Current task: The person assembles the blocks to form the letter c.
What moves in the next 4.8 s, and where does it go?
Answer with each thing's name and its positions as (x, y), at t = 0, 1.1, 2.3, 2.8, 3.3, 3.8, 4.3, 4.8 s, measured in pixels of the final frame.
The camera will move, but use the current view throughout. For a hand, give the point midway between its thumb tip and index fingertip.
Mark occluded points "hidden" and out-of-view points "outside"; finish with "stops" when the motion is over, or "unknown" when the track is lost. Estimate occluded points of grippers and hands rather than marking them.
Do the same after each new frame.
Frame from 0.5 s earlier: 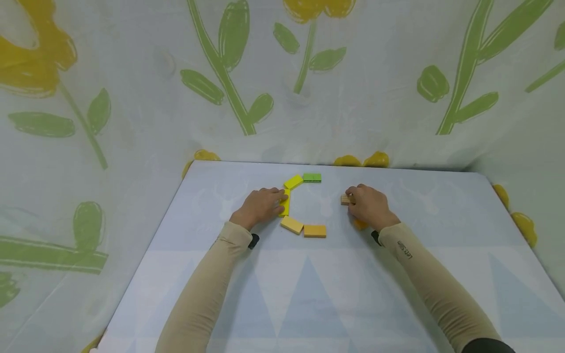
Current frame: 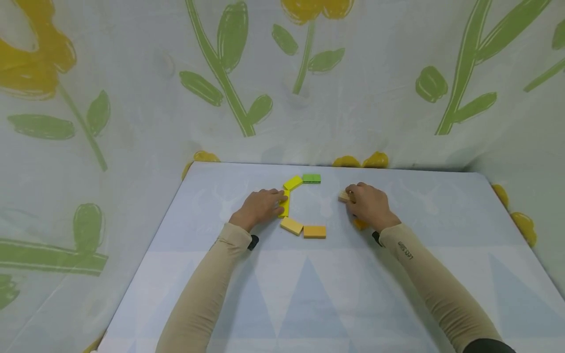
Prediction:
natural wood block: (345, 197) (340, 176) (332, 175) (331, 180) stops
right hand: (347, 197) (340, 178) (331, 174) (329, 180) stops

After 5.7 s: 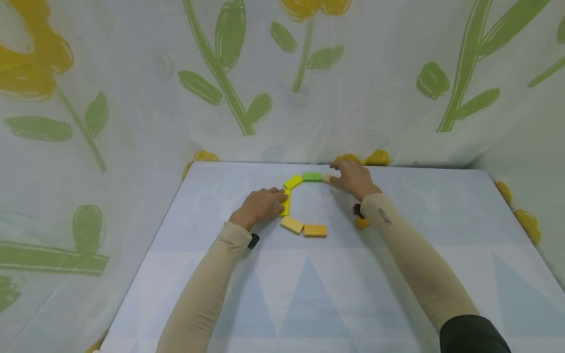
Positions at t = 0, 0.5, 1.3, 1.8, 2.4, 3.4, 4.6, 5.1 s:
right hand: (329, 174) (335, 168) (355, 170) (366, 188) (369, 209) (366, 224) (367, 229) (369, 232)

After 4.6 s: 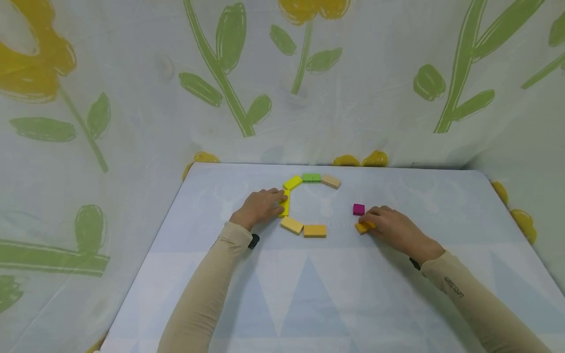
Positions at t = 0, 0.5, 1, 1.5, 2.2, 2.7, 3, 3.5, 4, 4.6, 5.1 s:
orange rectangular block: (365, 226) (366, 229) (367, 224) (361, 209) (354, 208) (346, 212) (341, 217) (339, 225) (337, 229) (335, 227) (333, 226)
right hand: (366, 229) (368, 232) (368, 227) (363, 213) (356, 211) (348, 215) (344, 219) (341, 226) (338, 229) stops

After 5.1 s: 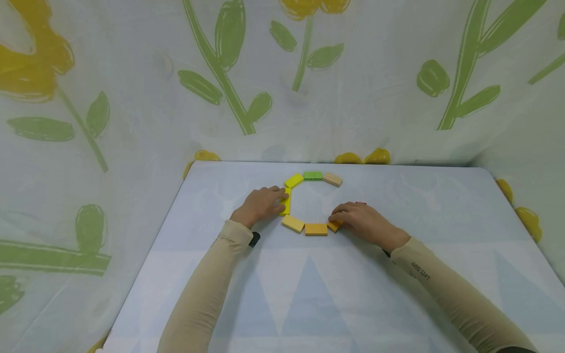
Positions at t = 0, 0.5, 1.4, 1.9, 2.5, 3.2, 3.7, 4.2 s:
small magenta cube: (361, 205) (361, 205) (361, 205) (360, 208) (360, 207) (352, 206) (346, 205) (345, 206)
right hand: (336, 226) (339, 220) (360, 209) (362, 210) (361, 208) (353, 208) (346, 208) (345, 209)

